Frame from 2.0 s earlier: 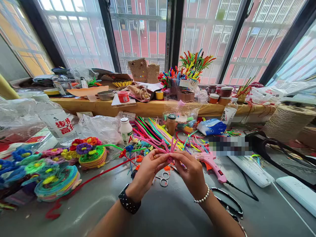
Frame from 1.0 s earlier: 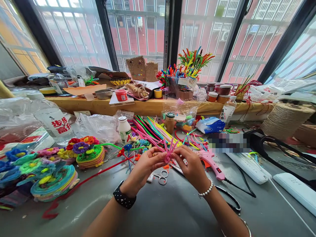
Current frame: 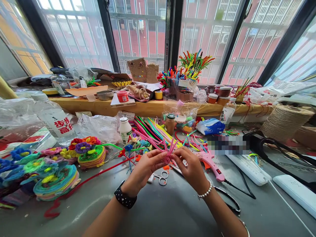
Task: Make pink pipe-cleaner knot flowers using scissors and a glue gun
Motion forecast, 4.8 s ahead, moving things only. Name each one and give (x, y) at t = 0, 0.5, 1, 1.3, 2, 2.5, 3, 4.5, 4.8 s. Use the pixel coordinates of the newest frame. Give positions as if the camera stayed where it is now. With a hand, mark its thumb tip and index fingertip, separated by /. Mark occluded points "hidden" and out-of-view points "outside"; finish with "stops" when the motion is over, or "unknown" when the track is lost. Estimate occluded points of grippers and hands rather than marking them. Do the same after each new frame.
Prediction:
right hand: (173, 157)/(171, 160) (175, 157)/(172, 153) (174, 162)/(168, 159) (174, 159)/(171, 162) (170, 158)/(170, 160) (170, 160)/(173, 166) (175, 156)/(173, 153) (171, 157)/(170, 161) (168, 159)/(169, 163)

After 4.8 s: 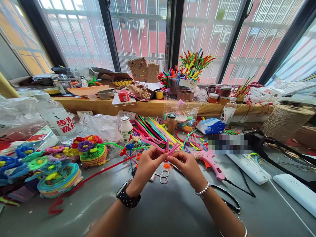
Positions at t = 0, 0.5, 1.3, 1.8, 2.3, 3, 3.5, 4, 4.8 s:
pink pipe-cleaner knot flower: (168, 155) (169, 154) (171, 157) (170, 154) (172, 163) (170, 167) (169, 157) (172, 170) (169, 157)
left hand: (169, 154)/(167, 154) (168, 152)/(167, 152) (175, 161)/(173, 165) (172, 156)/(170, 159) (175, 165)/(172, 168) (175, 172)/(170, 174) (172, 157)/(171, 159) (176, 174)/(170, 176) (170, 157)/(170, 158)
right hand: (169, 157)/(170, 162) (175, 151)/(173, 160) (172, 155)/(171, 155) (176, 153)/(174, 152) (176, 152)/(177, 156) (172, 158)/(174, 163) (178, 157)/(178, 160) (173, 157)/(176, 163) (177, 151)/(176, 152)

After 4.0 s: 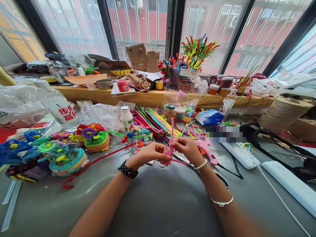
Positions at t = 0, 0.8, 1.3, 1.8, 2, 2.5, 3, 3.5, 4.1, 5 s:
pink pipe-cleaner knot flower: (169, 154) (167, 143) stops
left hand: (172, 157)/(167, 159) (167, 143)/(167, 145) (167, 142)/(168, 144) (166, 141)/(167, 143) (167, 142)/(168, 144) (167, 143)/(166, 144) (167, 144)/(168, 143) (168, 144)/(166, 144) (167, 144)/(165, 143) (169, 143)/(167, 144)
right hand: (170, 143)/(173, 149) (174, 138)/(174, 139) (173, 142)/(169, 140) (173, 144)/(165, 142) (173, 142)/(171, 140) (172, 141)/(172, 143) (172, 141)/(171, 144) (175, 142)/(170, 140) (174, 144)/(170, 144) (173, 141)/(172, 147)

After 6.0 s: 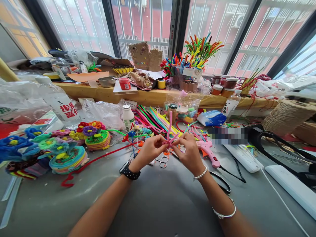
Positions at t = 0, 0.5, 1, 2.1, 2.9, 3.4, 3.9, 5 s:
pink pipe-cleaner knot flower: (168, 144) (169, 144) (171, 143) (163, 136) (165, 139) (165, 139) (164, 139) (164, 141)
left hand: (170, 145)/(167, 146) (169, 145)/(167, 145) (172, 144)/(169, 145) (163, 136)/(162, 136) (166, 138)/(164, 138) (165, 138)/(164, 139) (166, 140)/(166, 141) (166, 141)/(165, 142)
right hand: (172, 145)/(173, 146) (173, 145)/(171, 147) (175, 142)/(171, 143) (186, 138)/(181, 131) (189, 148)/(185, 137) (189, 152)/(186, 139) (177, 140)/(179, 136) (175, 144)/(174, 140)

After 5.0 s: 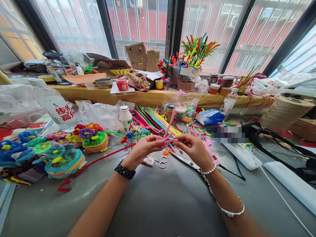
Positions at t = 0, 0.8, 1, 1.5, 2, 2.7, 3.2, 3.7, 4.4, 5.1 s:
pink pipe-cleaner knot flower: (163, 142) (170, 149) (171, 145) (171, 146) (169, 142) stops
left hand: (165, 141)/(164, 142) (173, 153)/(169, 153) (171, 146)/(171, 146) (172, 146)/(173, 146) (168, 142)/(169, 141) (170, 143)/(170, 142) (168, 142)/(168, 141) (168, 142)/(167, 139) (170, 144)/(169, 142) (170, 144)/(168, 142)
right hand: (174, 144)/(173, 141) (174, 140)/(173, 146) (178, 137)/(176, 142) (175, 141)/(180, 143) (175, 142)/(175, 137) (177, 143)/(172, 137) (176, 143)/(170, 141) (174, 144)/(170, 139) (172, 142)/(175, 147) (173, 140)/(175, 145)

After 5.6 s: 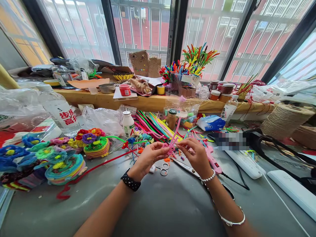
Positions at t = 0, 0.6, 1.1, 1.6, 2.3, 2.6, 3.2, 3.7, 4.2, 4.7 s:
left hand: (170, 149)/(168, 148) (172, 149)/(168, 149) (171, 149)/(168, 148) (172, 149)/(168, 149) (170, 153)/(174, 153) (168, 146)/(164, 146) (170, 150)/(167, 149) (169, 152)/(173, 152) (171, 148)/(167, 146) (171, 149)/(163, 144)
right hand: (179, 146)/(177, 147) (175, 152)/(173, 151) (176, 151)/(172, 149) (174, 151)/(173, 152) (175, 151)/(175, 156) (175, 150)/(172, 149) (174, 153)/(170, 152) (173, 150)/(174, 155) (174, 150)/(172, 151) (174, 151)/(174, 153)

